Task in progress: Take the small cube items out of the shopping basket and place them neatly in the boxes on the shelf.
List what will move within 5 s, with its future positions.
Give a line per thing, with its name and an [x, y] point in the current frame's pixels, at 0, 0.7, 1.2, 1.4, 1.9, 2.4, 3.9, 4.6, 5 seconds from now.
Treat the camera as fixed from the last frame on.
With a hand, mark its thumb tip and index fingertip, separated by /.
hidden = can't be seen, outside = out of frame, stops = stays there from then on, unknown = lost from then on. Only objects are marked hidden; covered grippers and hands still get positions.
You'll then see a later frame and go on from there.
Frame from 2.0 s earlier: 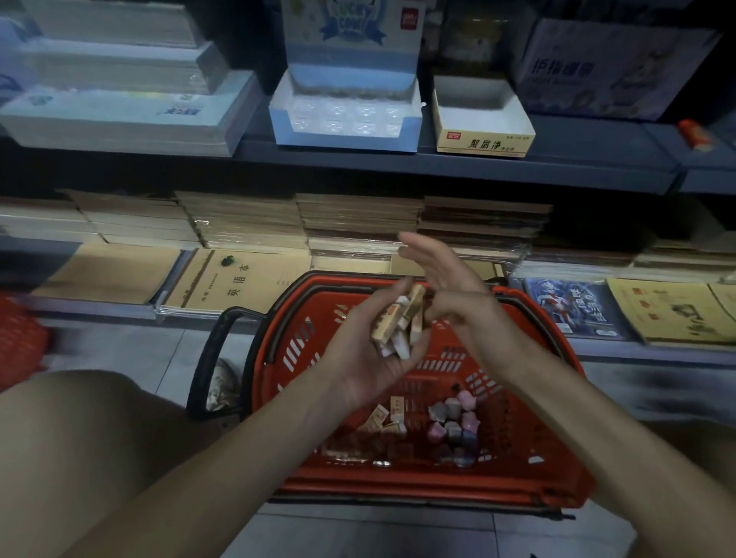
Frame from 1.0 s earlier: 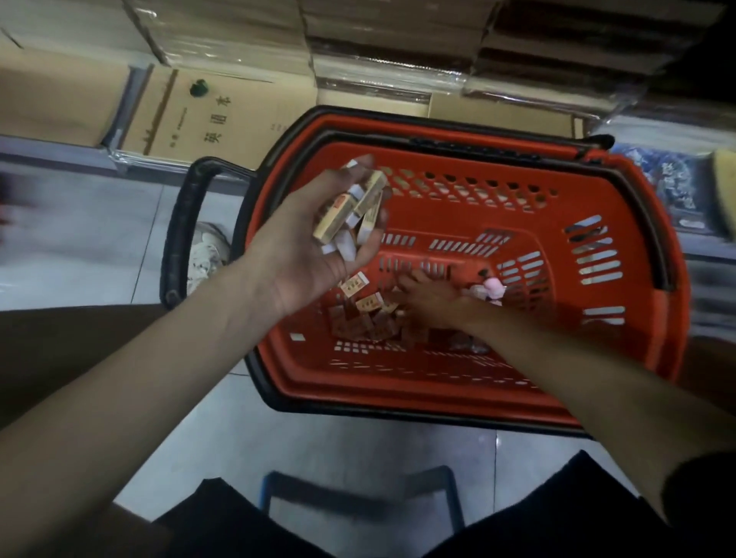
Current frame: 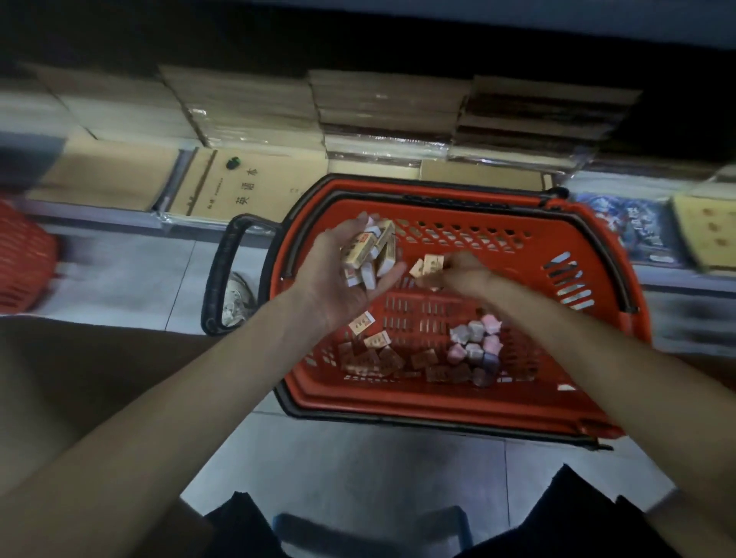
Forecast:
bunch of yellow-sleeved erasers: [370, 252] [484, 54] hidden outside outside outside outside outside outside
left hand: [372, 220]/[385, 224] outside unknown
right hand: [415, 286]/[421, 275] outside unknown

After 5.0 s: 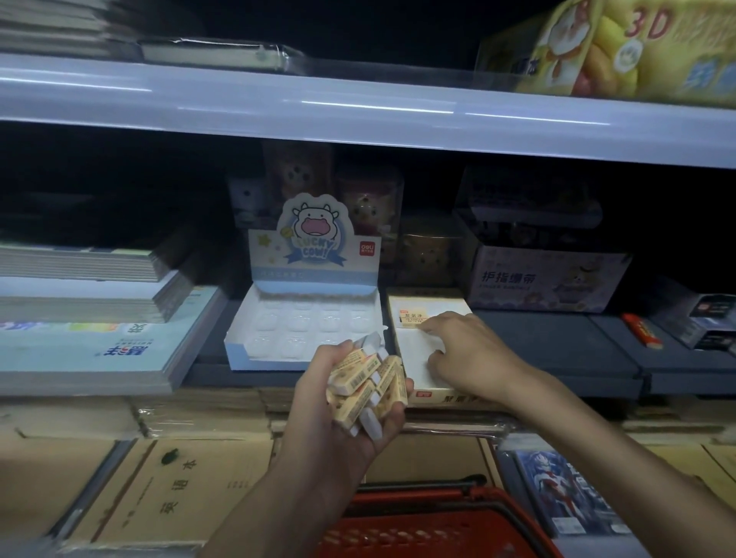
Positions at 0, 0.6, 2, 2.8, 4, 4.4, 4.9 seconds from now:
yellow-sleeved white eraser: hidden [360, 330] [445, 310] [444, 316] hidden hidden hidden
yellow-sleeved white eraser: hidden hidden hidden hidden [436, 293] [413, 330] [406, 327]
yellow cardboard display box: [432, 349] [432, 349] [449, 351] [445, 351] [436, 359] stops
left hand: [363, 340]/[393, 351] [366, 316]/[395, 335] [378, 339]/[395, 334] [383, 344]/[400, 339] [367, 340]/[379, 333] [369, 344]/[383, 338] [370, 346]/[384, 339]
right hand: [442, 352]/[424, 333] [367, 324]/[381, 328] [466, 311]/[458, 308] [461, 312]/[469, 317] [432, 284]/[424, 277] [415, 346]/[413, 322] [411, 336]/[419, 330]

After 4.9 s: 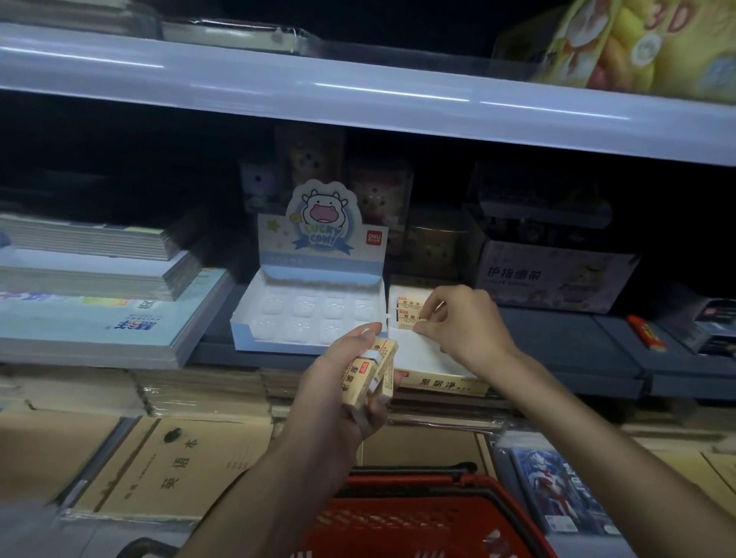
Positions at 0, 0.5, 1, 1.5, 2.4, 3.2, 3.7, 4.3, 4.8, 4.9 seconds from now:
bunch of yellow-sleeved erasers: [369, 375] [358, 360] [357, 365] [356, 373] [380, 375] [389, 377] [373, 367] [399, 403] [449, 534] [444, 538]
yellow-sleeved white eraser: hidden hidden [363, 331] [380, 308] [447, 312] [447, 319] hidden hidden [457, 373] [457, 373]
left hand: [374, 331]/[387, 326] [357, 315]/[378, 317] [354, 312]/[372, 310] [358, 317]/[371, 309] [392, 335]/[397, 321] [402, 342]/[405, 326] [379, 327]/[399, 316] [413, 353]/[433, 336] [487, 478]/[512, 455] [487, 480]/[512, 453]
right hand: [415, 327]/[423, 321] [384, 294]/[387, 311] [359, 332]/[370, 337] [393, 290]/[393, 295] [454, 315]/[455, 295] [463, 318]/[456, 314] [389, 307]/[391, 320] [410, 359]/[418, 338] [478, 493]/[490, 461] [479, 499]/[493, 462]

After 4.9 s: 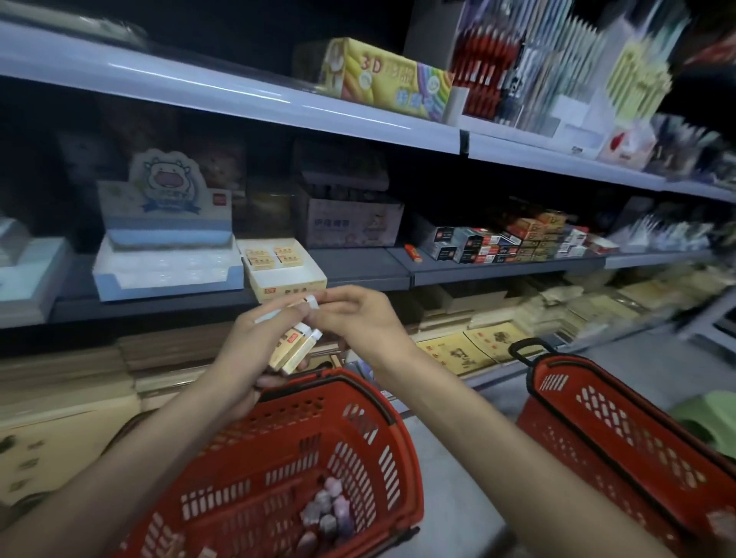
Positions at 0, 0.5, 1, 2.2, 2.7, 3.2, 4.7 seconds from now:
bunch of yellow-sleeved erasers: [292, 342] [286, 345] [300, 338] [274, 307] [271, 312] [267, 304] [257, 294]
left hand: [309, 305]/[321, 292] [304, 307]/[318, 294] [312, 305]/[325, 294] [275, 284]/[283, 282] [272, 283]/[282, 281] [266, 271]/[278, 271] [268, 283]/[264, 274]
right hand: [306, 314]/[314, 303] [298, 316]/[305, 303] [308, 312]/[313, 312] [271, 272]/[277, 263] [271, 280]/[271, 267] [279, 260]/[272, 260] [297, 265]/[290, 248]

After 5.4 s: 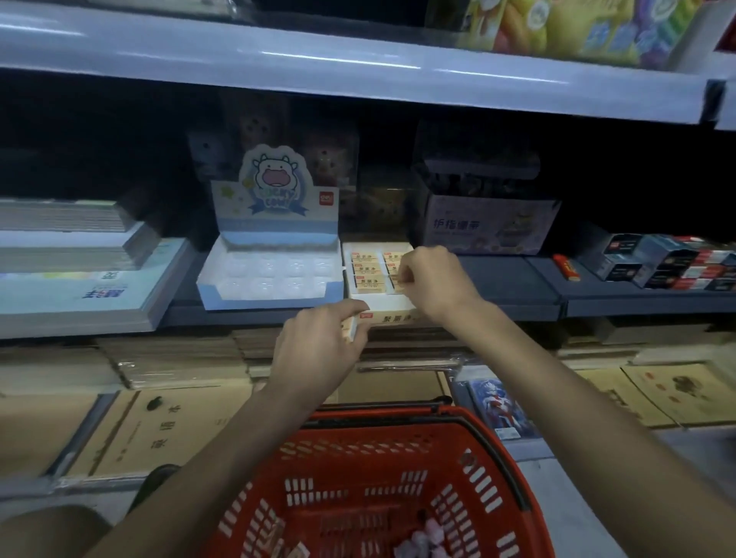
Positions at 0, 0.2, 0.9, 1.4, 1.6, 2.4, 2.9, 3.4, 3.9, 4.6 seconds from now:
bunch of yellow-sleeved erasers: [351, 328] [349, 329] [337, 289] [307, 278] [326, 294] [345, 323] [343, 323] [327, 309] [340, 318] hidden
yellow-sleeved white eraser: hidden hidden [340, 290] [390, 263] [401, 266] [378, 297] [367, 296] stops
yellow-sleeved white eraser: hidden hidden hidden hidden hidden hidden hidden hidden [346, 322] [413, 274]
left hand: [368, 316]/[364, 297] [364, 317]/[363, 299] [325, 239]/[348, 264] [331, 254]/[341, 266] [356, 281]/[357, 284] [361, 311]/[361, 298] [362, 312]/[361, 300] [335, 272]/[354, 275] [349, 276]/[364, 273] [352, 297]/[363, 284]
right hand: [419, 281]/[402, 280] [416, 283]/[397, 281] [351, 272]/[352, 282] [394, 266]/[386, 264] [407, 257]/[407, 249] [380, 306]/[383, 285] [375, 307]/[380, 299] [397, 291]/[399, 302] [345, 314]/[360, 318] [409, 268]/[411, 254]

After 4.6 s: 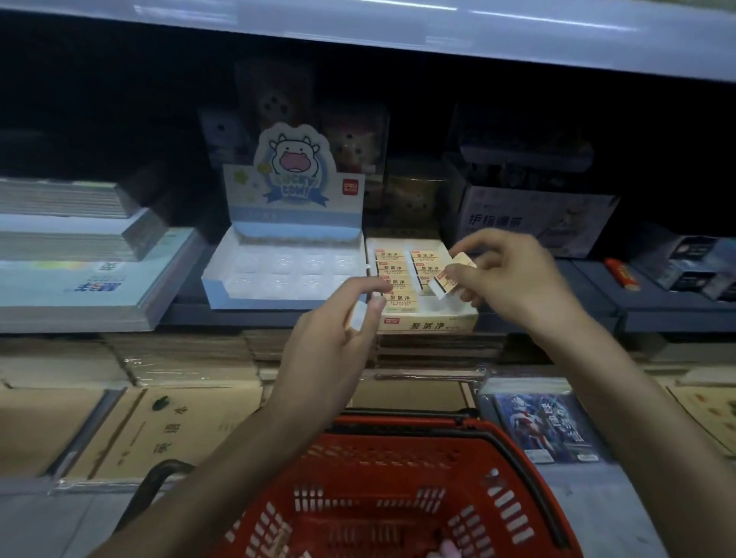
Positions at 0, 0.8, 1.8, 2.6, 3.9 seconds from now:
yellow-sleeved white eraser: [452, 275] [440, 298] hidden hidden hidden
yellow-sleeved white eraser: [368, 299] [365, 327] [388, 298] [430, 300] hidden
left hand: [381, 301]/[394, 286] [389, 313]/[402, 317] [412, 333]/[409, 302] [386, 316]/[387, 298] [382, 335]/[380, 300]
right hand: [447, 267]/[450, 252] [444, 308]/[447, 283] [405, 302]/[407, 293] [428, 285]/[430, 277] [428, 336]/[425, 305]

